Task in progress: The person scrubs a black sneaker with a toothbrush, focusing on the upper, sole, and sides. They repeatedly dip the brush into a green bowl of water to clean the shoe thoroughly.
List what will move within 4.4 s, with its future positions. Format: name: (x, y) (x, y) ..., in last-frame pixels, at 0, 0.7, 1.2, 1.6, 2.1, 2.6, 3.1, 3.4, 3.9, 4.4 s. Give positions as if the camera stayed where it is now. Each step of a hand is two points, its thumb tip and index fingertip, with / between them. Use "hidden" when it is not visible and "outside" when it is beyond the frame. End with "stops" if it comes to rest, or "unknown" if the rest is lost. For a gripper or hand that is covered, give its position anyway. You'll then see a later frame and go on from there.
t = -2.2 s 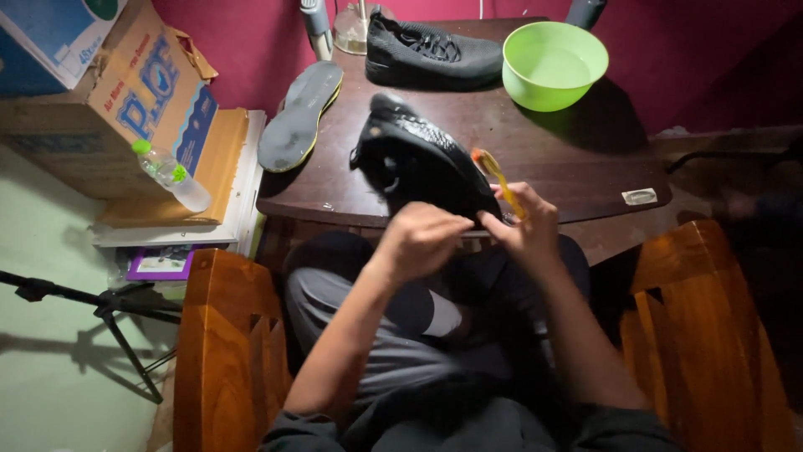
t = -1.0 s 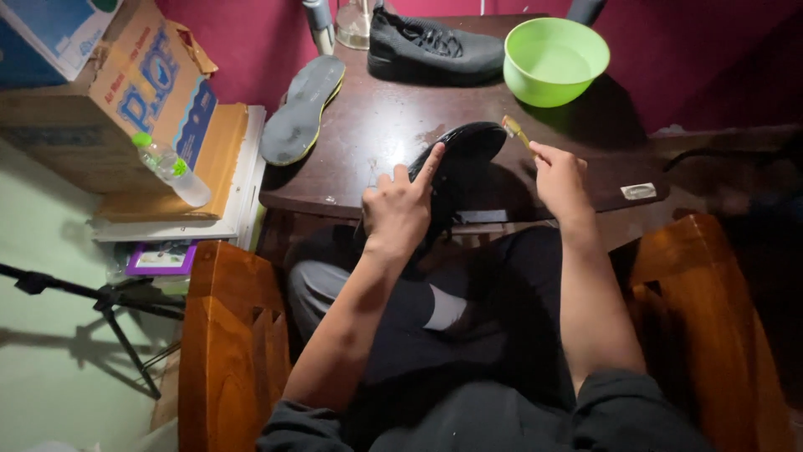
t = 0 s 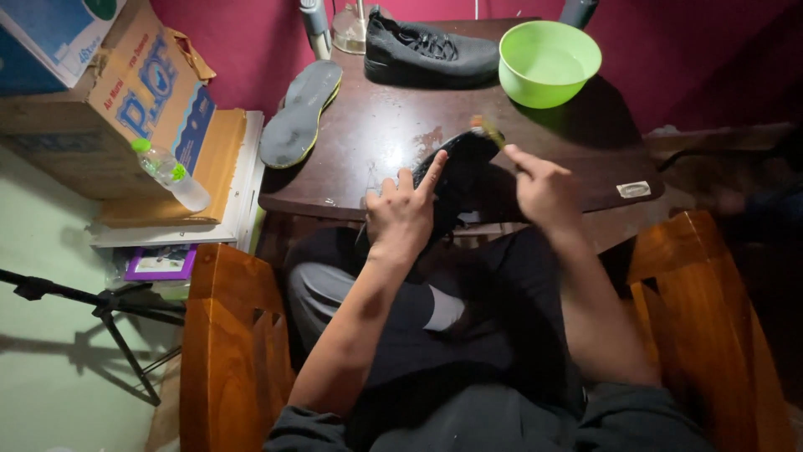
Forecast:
black sneaker: (449, 185) (449, 185) (446, 182) (435, 192) (448, 182) (453, 183) (452, 180) (457, 174) stops
yellow toothbrush: (498, 139) (519, 141) (511, 132) (487, 148) (534, 130) (516, 138) (490, 150) (444, 196) (434, 192) (543, 142)
left hand: (431, 197)/(447, 153) (421, 197)/(410, 170) (413, 192)/(407, 183) (407, 214)/(386, 188) (418, 210)/(408, 168) (432, 205)/(409, 174) stops
right hand: (521, 173)/(507, 147) (535, 167)/(525, 146) (538, 162)/(519, 139) (515, 186)/(496, 154) (556, 159)/(542, 137) (544, 172)/(525, 145) (521, 183)/(499, 155) (475, 235)/(454, 196) (474, 227)/(445, 197) (562, 167)/(553, 148)

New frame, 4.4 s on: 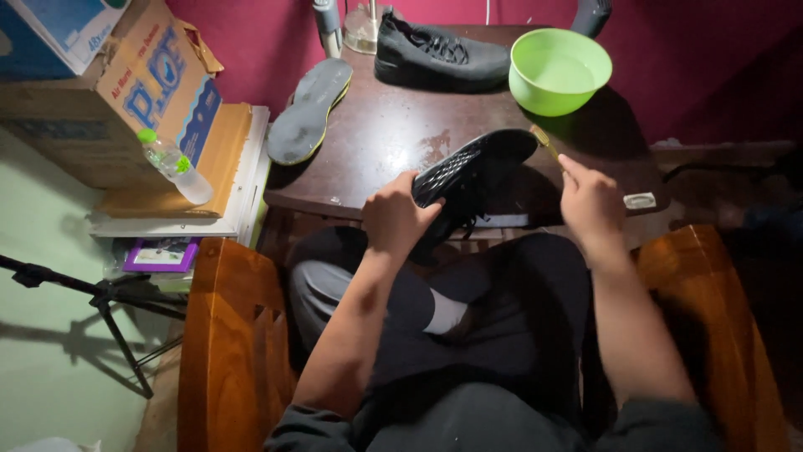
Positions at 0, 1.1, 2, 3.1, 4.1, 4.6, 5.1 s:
black sneaker: (464, 180) (464, 181) (464, 182) (465, 193) (472, 197) (472, 209) (477, 214)
yellow toothbrush: (551, 149) (527, 146) (549, 151) (496, 184) (454, 245) (496, 249) (495, 265)
left hand: (443, 206)/(416, 179) (442, 208)/(416, 178) (444, 207)/(416, 179) (456, 224)/(433, 194) (456, 259)/(402, 219) (472, 284)/(412, 230) (486, 289)/(424, 232)
right hand: (568, 175)/(560, 156) (538, 177)/(533, 157) (562, 179)/(559, 158) (526, 213)/(506, 186) (507, 268)/(476, 246) (542, 263)/(510, 242) (551, 289)/(517, 265)

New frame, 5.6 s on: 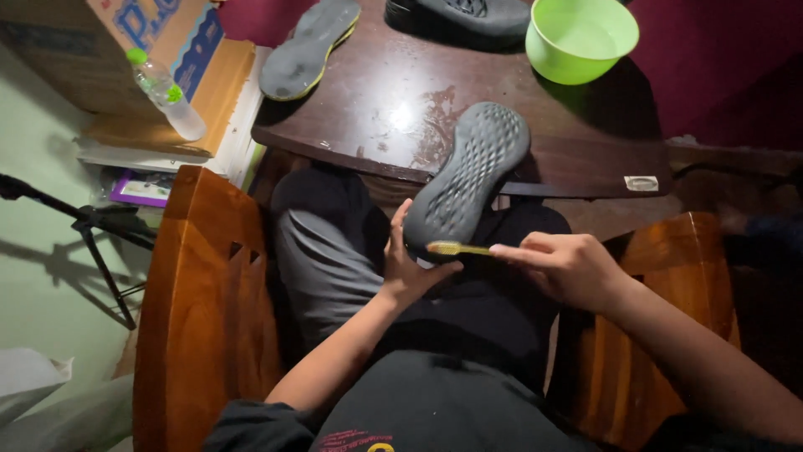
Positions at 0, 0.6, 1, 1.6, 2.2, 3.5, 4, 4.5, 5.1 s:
black sneaker: (468, 180) (465, 182) (465, 185) (465, 184) (463, 185) (474, 185) (468, 189) (462, 193) (458, 197)
yellow toothbrush: (469, 250) (528, 170) (630, 21) (537, 112) (603, 38) (562, 158) (537, 162) (553, 154) (535, 160)
left hand: (460, 267)/(403, 199) (453, 266)/(409, 208) (450, 270)/(411, 212) (451, 268)/(409, 208) (450, 270)/(410, 210) (471, 272)/(430, 209) (457, 277)/(420, 209) (441, 278)/(403, 205) (436, 282)/(401, 214)
right hand: (528, 262)/(495, 253) (562, 197)/(550, 179) (645, 45)/(634, 28) (591, 143)/(561, 130) (615, 42)/(618, 39) (595, 198)/(576, 171) (574, 198)/(552, 170) (583, 193)/(567, 169) (563, 199)/(548, 170)

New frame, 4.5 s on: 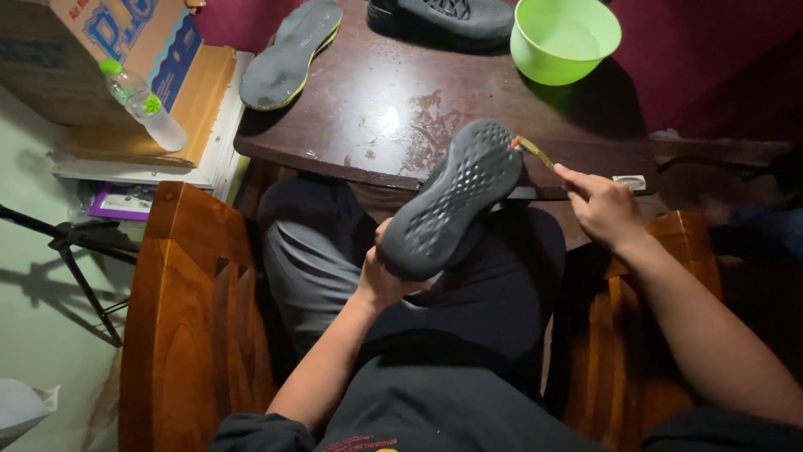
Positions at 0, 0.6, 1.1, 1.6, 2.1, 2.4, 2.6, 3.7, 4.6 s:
yellow toothbrush: (541, 156) (524, 163) (544, 148) (537, 147) (515, 152) (488, 188) (526, 147) (534, 156) (472, 213)
left hand: (434, 286)/(392, 213) (429, 290)/(391, 221) (425, 290)/(389, 224) (428, 293)/(394, 232) (431, 289)/(403, 237) (428, 295)/(398, 233) (430, 295)/(399, 233) (435, 291)/(394, 227) (442, 296)/(405, 236)
right hand: (572, 194)/(556, 170) (553, 202)/(536, 173) (567, 179)/(555, 158) (566, 177)/(546, 157) (546, 185)/(528, 159) (526, 211)/(502, 194) (557, 175)/(540, 157) (567, 189)/(550, 166) (528, 237)/(495, 217)

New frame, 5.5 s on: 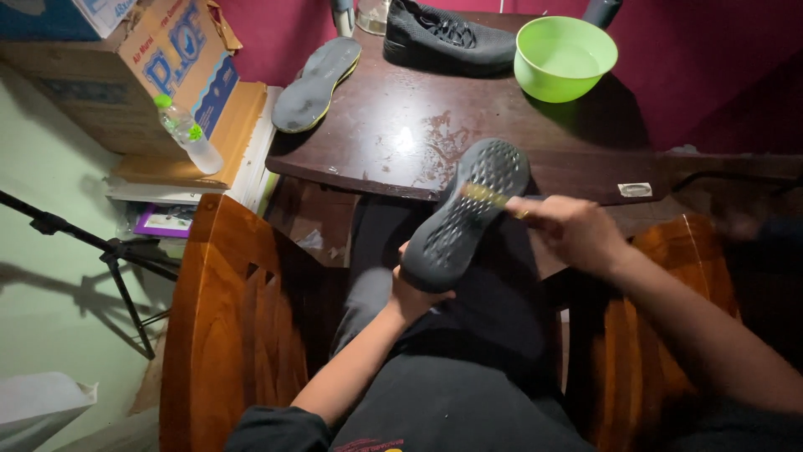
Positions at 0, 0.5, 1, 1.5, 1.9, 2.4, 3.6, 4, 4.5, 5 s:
yellow toothbrush: (497, 200) (504, 186) (508, 187) (500, 186) (461, 236) (447, 263) (479, 203) (497, 190) (496, 191) (471, 226)
left hand: (457, 295)/(419, 242) (449, 296)/(411, 245) (452, 297)/(411, 244) (454, 297)/(418, 246) (455, 296)/(419, 246) (452, 291)/(415, 246) (456, 294)/(420, 241) (460, 293)/(423, 236) (462, 285)/(437, 241) (462, 284)/(448, 248)
right hand: (538, 228)/(510, 199) (552, 216)/(517, 189) (553, 216)/(521, 191) (547, 214)/(511, 187) (510, 247)/(475, 235) (503, 270)/(468, 261) (529, 221)/(490, 210) (535, 217)/(505, 197) (537, 221)/(511, 200) (521, 246)/(493, 232)

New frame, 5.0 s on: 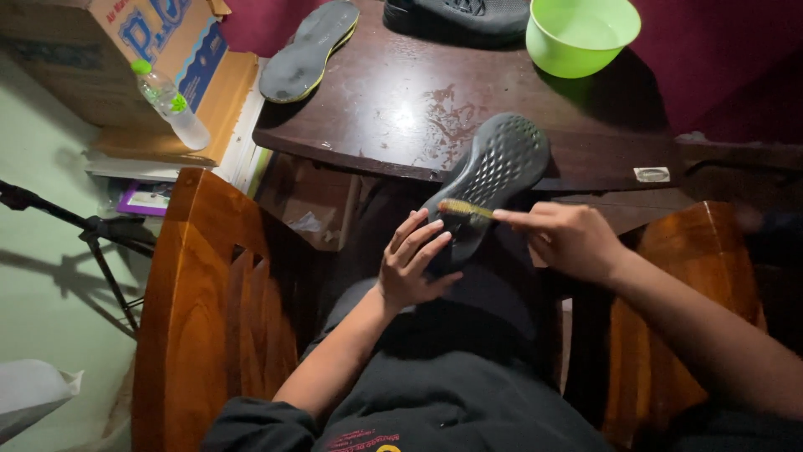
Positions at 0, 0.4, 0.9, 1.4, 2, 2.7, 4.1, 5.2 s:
black sneaker: (482, 191) (484, 190) (484, 186) (485, 189) (488, 190) (489, 192) (466, 184) (467, 182)
yellow toothbrush: (477, 211) (492, 197) (483, 205) (524, 142) (483, 197) (510, 168) (440, 246) (457, 219)
left hand: (466, 274)/(452, 235) (471, 263)/(437, 211) (467, 256)/(427, 198) (472, 265)/(427, 204) (468, 266)/(425, 203) (469, 267)/(426, 203) (463, 254)/(393, 199) (459, 257)/(400, 202)
right hand: (530, 235)/(500, 218) (531, 224)/(506, 202) (526, 238)/(499, 208) (557, 180)/(531, 149) (523, 211)/(511, 198) (548, 188)/(521, 165) (495, 258)/(460, 248) (511, 243)/(476, 223)

